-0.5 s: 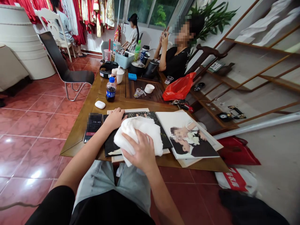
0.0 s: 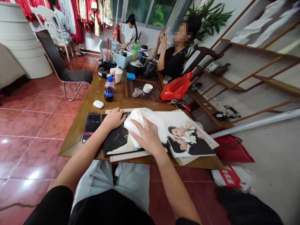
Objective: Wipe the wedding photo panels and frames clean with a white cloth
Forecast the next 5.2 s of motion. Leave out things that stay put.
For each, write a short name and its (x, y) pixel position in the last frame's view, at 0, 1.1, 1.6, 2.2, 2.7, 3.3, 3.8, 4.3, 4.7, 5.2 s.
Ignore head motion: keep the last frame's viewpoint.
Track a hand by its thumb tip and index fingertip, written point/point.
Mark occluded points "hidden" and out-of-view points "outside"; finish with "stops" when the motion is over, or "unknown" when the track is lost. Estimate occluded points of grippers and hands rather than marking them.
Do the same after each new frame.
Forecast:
white cloth: (145, 126) (149, 125) (152, 123) (152, 135) (128, 140) (148, 135) (145, 134) (143, 121) (148, 131) (148, 122)
right hand: (132, 132)/(132, 120) (136, 129)/(136, 119) (141, 127)/(141, 117) (139, 144)/(138, 132) (113, 159)/(111, 142) (131, 143)/(133, 130) (130, 141)/(130, 129) (130, 124)/(131, 114) (134, 137)/(135, 125) (135, 125)/(136, 115)

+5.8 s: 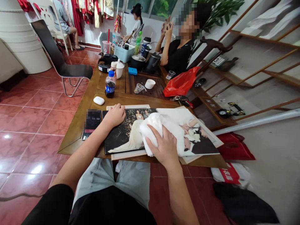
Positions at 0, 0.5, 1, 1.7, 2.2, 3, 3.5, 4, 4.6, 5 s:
white cloth: (162, 132) (147, 136) (135, 138) (137, 134) (153, 133) (146, 126) (146, 124) (150, 128) (152, 127) (154, 128)
right hand: (148, 138)/(149, 125) (131, 147)/(131, 133) (120, 152)/(120, 137) (121, 145)/(122, 131) (137, 139)/(139, 127) (132, 131)/(132, 119) (132, 130)/(132, 118) (135, 132)/(136, 120) (137, 132)/(139, 120) (139, 134)/(140, 122)

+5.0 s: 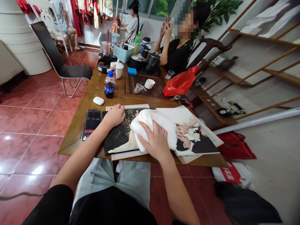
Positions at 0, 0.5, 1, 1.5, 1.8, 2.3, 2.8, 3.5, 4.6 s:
white cloth: (153, 128) (152, 118) (159, 134) (136, 138) (139, 138) (158, 136) (131, 139) (155, 134) (167, 118)
right hand: (139, 134)/(140, 122) (139, 121)/(140, 111) (144, 140)/(145, 127) (120, 153)/(119, 137) (125, 152)/(123, 137) (141, 142)/(143, 130) (115, 153)/(114, 137) (138, 139)/(140, 127) (160, 124)/(165, 113)

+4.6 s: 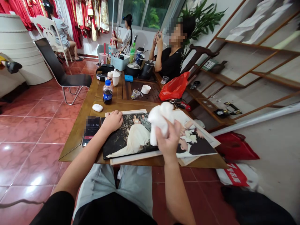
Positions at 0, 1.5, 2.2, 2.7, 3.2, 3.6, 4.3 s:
white cloth: (162, 121) (198, 131) stops
dark wedding photo panel with white back and stand: (133, 133) (134, 133) (135, 129) (151, 130) (138, 137) (134, 133) (132, 133)
left hand: (122, 117)/(121, 117) (105, 128)/(102, 124) (104, 124)/(101, 120) (92, 126)/(92, 121) (97, 142)/(99, 146) (98, 138)/(99, 141) (99, 138)/(100, 140)
right hand: (156, 127)/(160, 116) (160, 130)/(159, 133) (163, 124)/(163, 129) (192, 129)/(190, 124) (173, 136)/(166, 139) (164, 130)/(159, 133) (160, 130)/(156, 133)

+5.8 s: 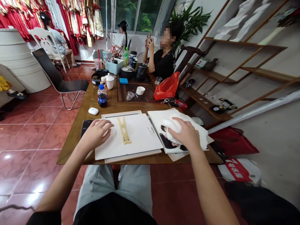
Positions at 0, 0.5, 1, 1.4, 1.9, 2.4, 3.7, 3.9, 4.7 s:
white cloth: (182, 130) (145, 140) (144, 133) (137, 122) (144, 135) (138, 123) (145, 131) (147, 136) (117, 146)
left hand: (109, 130)/(113, 127) (119, 120)/(118, 118) (122, 124)/(120, 119) (123, 125)/(120, 121) (123, 125)/(120, 119) (123, 125)/(120, 120) (122, 124)/(120, 119) (122, 124)/(120, 119) (119, 124)/(120, 119)
right hand: (168, 127)/(173, 118) (146, 151)/(144, 135) (134, 146)/(134, 129) (129, 132)/(128, 118) (136, 148)/(132, 134) (129, 131)/(128, 119) (136, 138)/(135, 126) (139, 146)/(137, 133) (104, 177)/(99, 156)

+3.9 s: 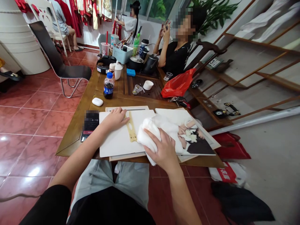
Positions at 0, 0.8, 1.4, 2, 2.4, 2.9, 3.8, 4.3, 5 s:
white cloth: (157, 135) (123, 142) (160, 139) (147, 118) (156, 135) (149, 119) (156, 130) (153, 130) (149, 122)
right hand: (145, 144)/(145, 129) (107, 173)/(103, 151) (146, 148)/(146, 134) (136, 122)/(137, 111) (141, 142)/(143, 128) (137, 123)/(140, 111) (140, 133)/(143, 121) (138, 137)/(139, 123) (135, 127)/(137, 115)

